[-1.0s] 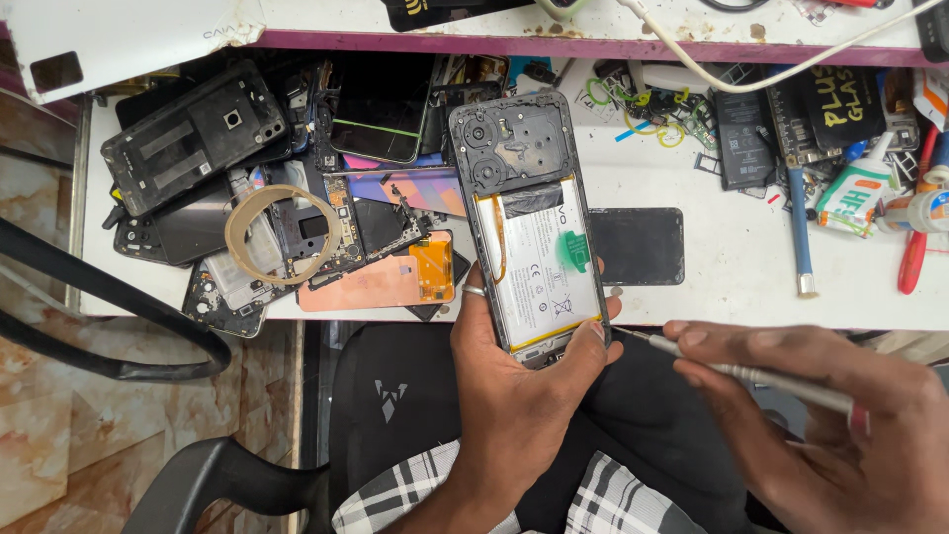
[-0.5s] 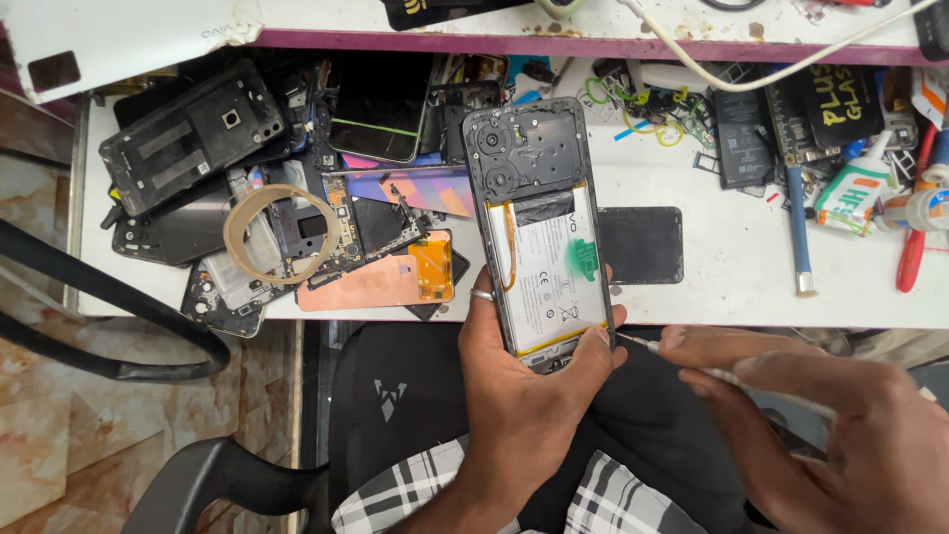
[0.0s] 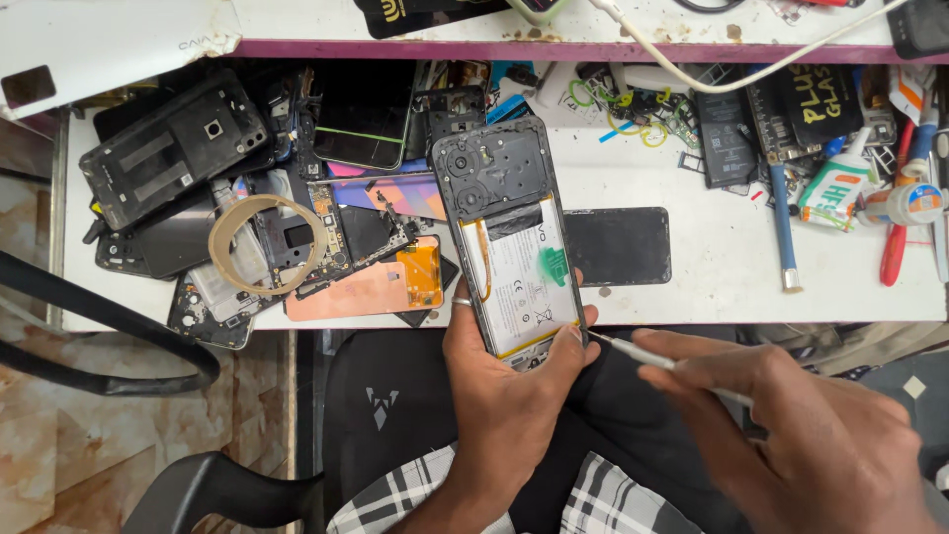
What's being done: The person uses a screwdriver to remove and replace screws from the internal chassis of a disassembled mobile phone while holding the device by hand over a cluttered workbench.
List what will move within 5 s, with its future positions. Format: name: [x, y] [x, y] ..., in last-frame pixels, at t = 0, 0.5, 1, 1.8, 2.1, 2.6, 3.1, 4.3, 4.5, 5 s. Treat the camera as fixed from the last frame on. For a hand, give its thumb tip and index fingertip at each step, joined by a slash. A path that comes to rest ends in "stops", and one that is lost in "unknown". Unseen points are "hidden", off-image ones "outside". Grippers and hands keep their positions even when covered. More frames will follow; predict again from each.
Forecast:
silver precision screwdriver with red cap: [690, 375] [690, 363] [701, 364] [697, 340] [714, 336] [718, 344] [718, 343] [694, 355] [693, 373] [686, 373]
left hand: [575, 328]/[537, 267] [579, 328]/[541, 268] [578, 330]/[541, 266] [568, 318]/[528, 250] [571, 314]/[537, 249] [573, 316]/[535, 246] [575, 316]/[535, 246] [578, 335]/[546, 267] stops
right hand: [665, 386]/[698, 376] [661, 372]/[708, 361] [662, 370]/[726, 352] [679, 339]/[732, 329] [696, 338]/[750, 327] [702, 355]/[755, 325] [698, 348]/[754, 322] [672, 391]/[725, 337] [677, 390]/[705, 372] [670, 387]/[713, 358]

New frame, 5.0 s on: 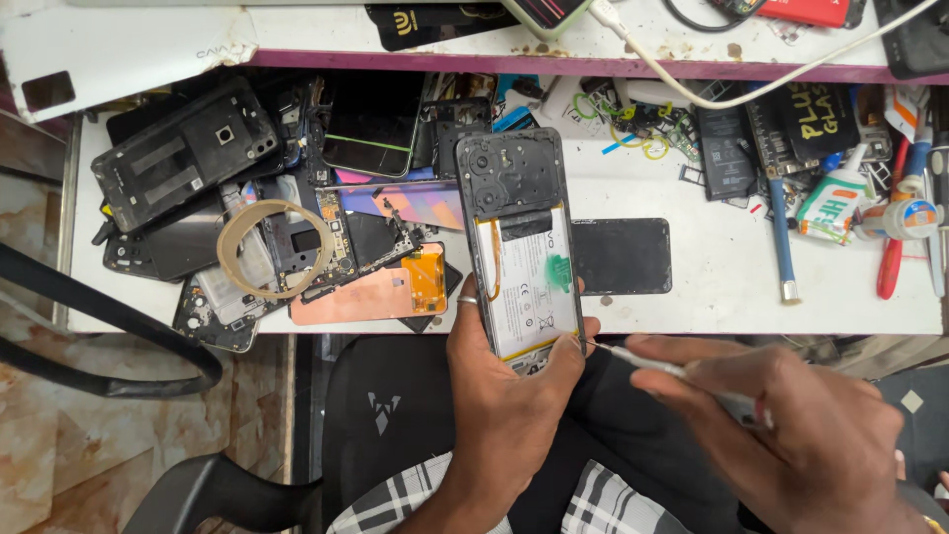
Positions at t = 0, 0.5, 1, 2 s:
opened phone with exposed white battery: [520, 251] [525, 248] [517, 243] [544, 252]
silver precision screwdriver with red cap: [682, 375] [706, 359] [710, 348] [740, 278]
left hand: [573, 335]/[542, 271] [579, 335]/[550, 270] [575, 333]/[541, 268] [598, 325]/[565, 264]
right hand: [666, 389]/[708, 361] [675, 364]/[740, 356] [687, 362]/[735, 339] [769, 246]/[769, 223]

